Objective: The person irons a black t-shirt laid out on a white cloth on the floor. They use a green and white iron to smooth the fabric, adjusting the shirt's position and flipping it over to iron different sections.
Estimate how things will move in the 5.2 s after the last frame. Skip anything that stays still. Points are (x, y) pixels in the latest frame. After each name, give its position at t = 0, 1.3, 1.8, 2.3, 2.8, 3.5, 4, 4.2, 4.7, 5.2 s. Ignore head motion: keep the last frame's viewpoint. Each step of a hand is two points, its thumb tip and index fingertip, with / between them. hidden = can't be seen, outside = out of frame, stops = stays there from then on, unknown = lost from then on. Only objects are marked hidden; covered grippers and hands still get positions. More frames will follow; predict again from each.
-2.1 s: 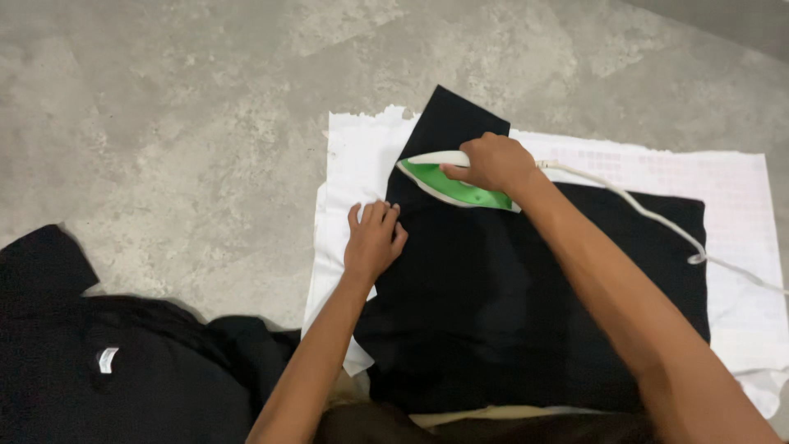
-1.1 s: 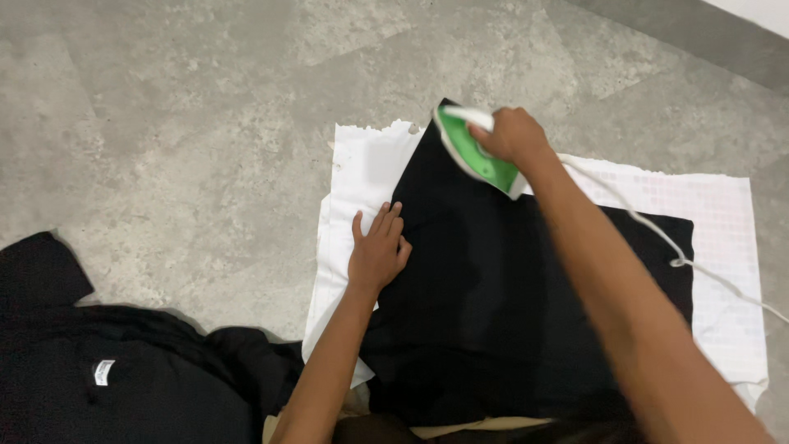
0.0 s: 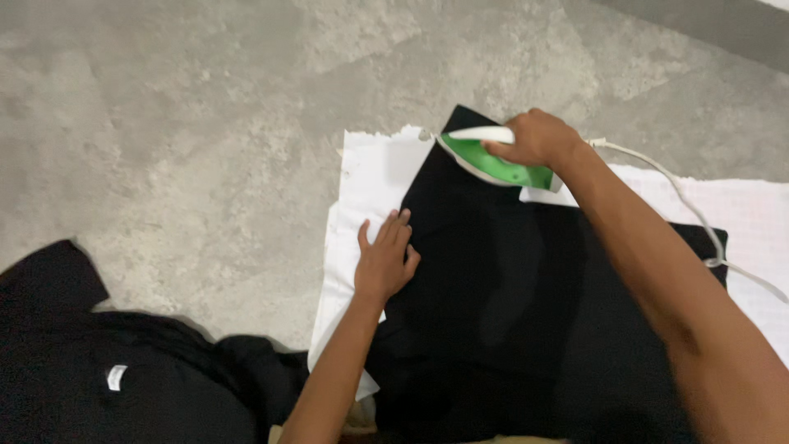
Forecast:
green and white iron: (501, 159) (497, 159) (497, 135) (475, 262) (456, 253) (591, 260) (519, 257) (536, 255) (645, 254) (683, 248)
left hand: (411, 247)/(410, 231) (412, 247)/(411, 230) (408, 247)/(408, 223) (406, 251)/(385, 200) (383, 276)/(415, 196) (380, 281)/(414, 192) (426, 240)/(425, 206) stops
right hand: (483, 147)/(513, 148) (479, 145)/(523, 150) (482, 111)/(522, 125) (450, 255)/(483, 248) (426, 247)/(465, 240) (575, 241)/(606, 249) (493, 246)/(518, 248) (517, 244)/(540, 246) (629, 237)/(645, 251) (668, 227)/(700, 242)

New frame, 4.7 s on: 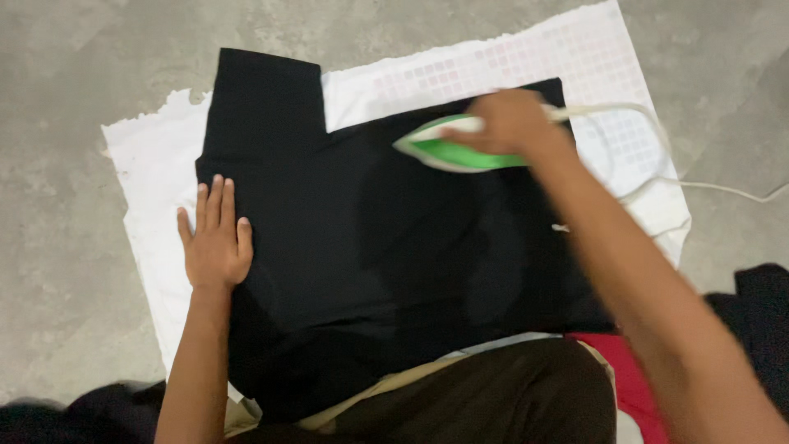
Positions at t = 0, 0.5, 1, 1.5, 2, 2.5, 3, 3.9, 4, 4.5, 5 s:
green and white iron: (469, 143) (510, 121) (335, 212) (495, 172) (302, 220) (422, 212) (435, 190) (417, 203) (359, 229) (379, 239) (492, 197)
left hand: (244, 218)/(230, 184) (243, 218)/(229, 182) (238, 219)/(228, 181) (241, 219)/(229, 182) (223, 222)/(220, 188) (221, 221)/(210, 189) (231, 218)/(232, 190) (231, 222)/(230, 190) (230, 223)/(228, 190) (244, 222)/(225, 190) (272, 230)/(225, 187)
right hand: (441, 132)/(474, 139) (481, 104)/(530, 106) (298, 227)/(340, 208) (473, 166)/(512, 169) (250, 233)/(299, 212) (398, 224)/(435, 208) (413, 195)/(449, 185) (383, 207)/(430, 198) (321, 241)/(369, 228) (344, 254)/(384, 232) (471, 199)/(502, 188)

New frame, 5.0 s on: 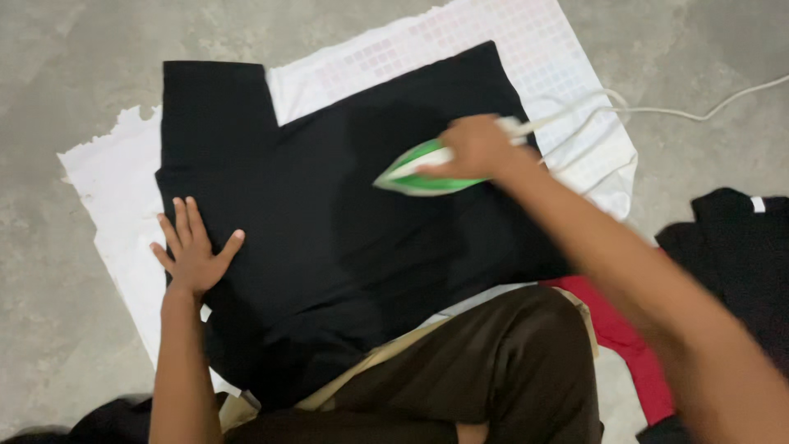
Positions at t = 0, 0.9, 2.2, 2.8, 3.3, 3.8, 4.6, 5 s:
green and white iron: (443, 165) (414, 131) (409, 206) (476, 161) (293, 209) (289, 223) (491, 158) (348, 210)
left hand: (241, 232)/(190, 199) (238, 233)/(187, 202) (259, 252)/(187, 205) (255, 253)/(184, 203) (181, 220)/(185, 199) (188, 236)/(176, 207) (198, 235)/(176, 208) (200, 235)/(180, 208)
right hand: (422, 170)/(451, 156) (380, 128)/(417, 125) (384, 226)/(416, 213) (459, 171)/(491, 159) (254, 219)/(305, 197) (268, 250)/(300, 213) (471, 164)/(508, 153) (317, 234)/(343, 206)

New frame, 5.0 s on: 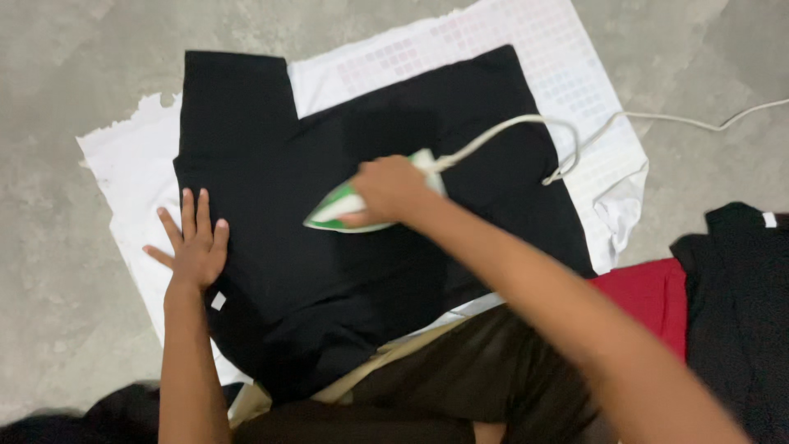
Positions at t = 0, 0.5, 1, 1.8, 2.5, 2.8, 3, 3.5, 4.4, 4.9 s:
green and white iron: (370, 202) (292, 189) (403, 166) (294, 220) (320, 217) (509, 167) (467, 176) (338, 180) (594, 158) (582, 147)
left hand: (222, 220)/(203, 193) (212, 225)/(199, 195) (216, 232)/(204, 197) (188, 233)/(170, 204) (189, 238)/(176, 206) (188, 237)/(176, 207) (187, 236)/(181, 204) (189, 243)/(181, 209) (193, 239)/(183, 236) (178, 239)/(180, 244)
right hand: (340, 224)/(365, 199) (245, 191)/(291, 174) (380, 172)/(414, 152) (258, 238)/(288, 211) (282, 234)/(307, 212) (493, 170)/(527, 162) (449, 190)/(483, 176) (316, 182)/(347, 165) (622, 114)/(604, 157) (606, 112)/(611, 133)

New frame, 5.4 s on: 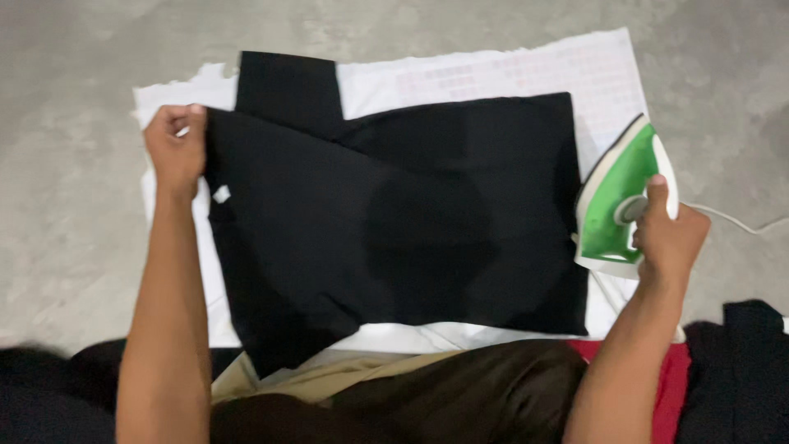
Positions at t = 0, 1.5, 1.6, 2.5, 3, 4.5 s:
green and white iron: (625, 203) (652, 200) (650, 199) (617, 190) (624, 186) (526, 237)
black t-shirt: (394, 222) (405, 214) (405, 214) (383, 200) (359, 197) (404, 206)
left hand: (196, 106)/(196, 112) (463, 100)/(475, 88) (319, 100)/(326, 88) (223, 106)/(209, 82) (531, 112)/(528, 101) (245, 195)/(244, 173)
right hand: (657, 177)/(642, 217) (696, 187)/(677, 219) (692, 186)/(672, 219) (650, 170)/(634, 216) (657, 169)/(646, 215) (549, 214)/(557, 262)

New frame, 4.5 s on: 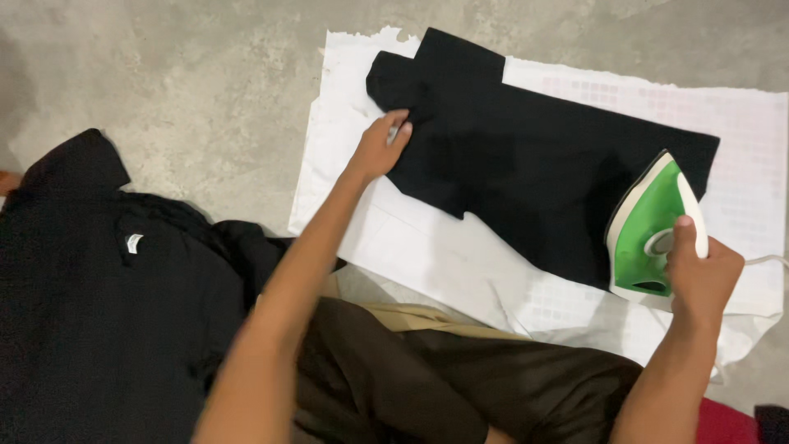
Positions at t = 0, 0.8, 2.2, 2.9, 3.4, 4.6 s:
green and white iron: (652, 234) (633, 228) (427, 214) (416, 194) (410, 185) (402, 237)
left hand: (408, 126)/(407, 112) (455, 219)/(456, 171) (368, 255)/(385, 244) (363, 256)/(383, 238) (362, 261)/(386, 246) (334, 217)/(354, 201)
right hand: (685, 218)/(679, 264) (658, 216)/(677, 264) (419, 196)/(444, 209) (407, 167)/(434, 181) (393, 164)/(424, 173) (396, 248)/(411, 233)

